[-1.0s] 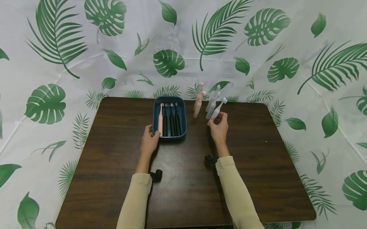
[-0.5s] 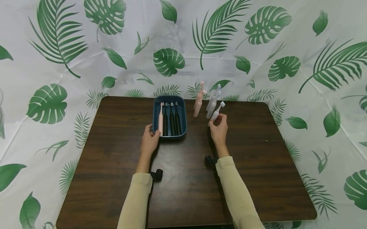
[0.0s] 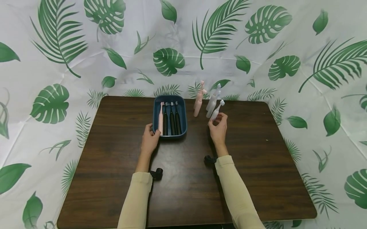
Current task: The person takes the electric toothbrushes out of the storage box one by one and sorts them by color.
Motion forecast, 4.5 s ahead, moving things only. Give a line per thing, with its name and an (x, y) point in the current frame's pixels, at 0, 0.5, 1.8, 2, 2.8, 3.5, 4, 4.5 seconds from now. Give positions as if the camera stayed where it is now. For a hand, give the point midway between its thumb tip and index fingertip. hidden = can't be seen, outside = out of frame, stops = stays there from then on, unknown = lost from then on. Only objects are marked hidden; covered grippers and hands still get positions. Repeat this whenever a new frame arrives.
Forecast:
pink electric toothbrush: (161, 121) (161, 121) (161, 121) (160, 119) (160, 119) (160, 116) (165, 112) (178, 106)
right hand: (216, 117) (217, 125) (165, 120) (162, 123) (161, 126) (161, 126) (167, 119) (178, 113)

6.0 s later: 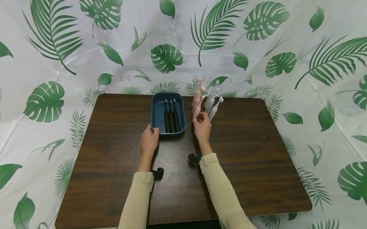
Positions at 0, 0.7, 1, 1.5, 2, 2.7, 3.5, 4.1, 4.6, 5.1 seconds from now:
black electric toothbrush: (167, 118) (167, 118) (167, 118) (167, 118) (161, 116) (167, 117) (167, 119) (175, 113) (194, 115) (215, 127)
right hand: (198, 115) (199, 115) (199, 118) (188, 121) (168, 121) (168, 126) (165, 130) (169, 125) (183, 125) (205, 133)

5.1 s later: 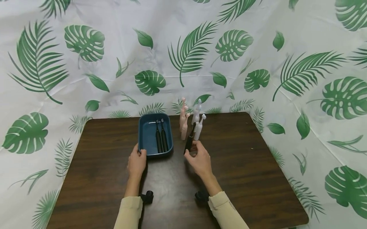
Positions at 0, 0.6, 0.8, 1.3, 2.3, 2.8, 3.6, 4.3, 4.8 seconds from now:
black electric toothbrush: (189, 141) (214, 129) (211, 123) (206, 115) (204, 113) stops
black electric toothbrush: (164, 137) (164, 137) (164, 137) (164, 137) (164, 137) (164, 137) (164, 137) (164, 137) (159, 131)
right hand: (190, 147) (212, 136) (212, 128) (208, 120) (206, 118) (211, 124) (198, 148) (162, 138) (163, 141)

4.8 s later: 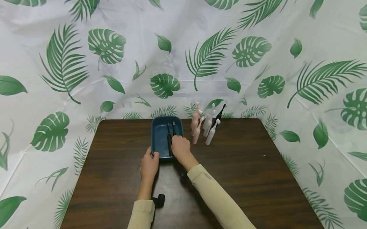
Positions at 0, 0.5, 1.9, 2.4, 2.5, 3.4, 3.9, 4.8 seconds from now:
black electric toothbrush: (174, 134) (174, 134) (187, 125) (207, 129) (212, 131) (229, 125) (225, 125) (221, 123)
right hand: (175, 144) (173, 147) (189, 135) (206, 139) (210, 139) (228, 132) (224, 130) (221, 128)

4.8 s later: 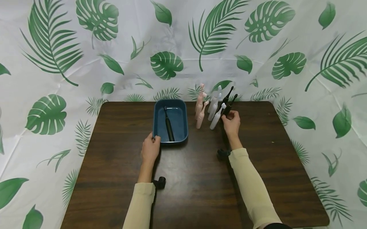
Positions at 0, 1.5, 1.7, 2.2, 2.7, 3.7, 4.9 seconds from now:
black electric toothbrush: (169, 125) (169, 125) (168, 125) (168, 123) (168, 122) (184, 114) (230, 121)
right hand: (228, 114) (179, 133) (172, 131) (171, 129) (171, 130) (187, 123) (228, 130)

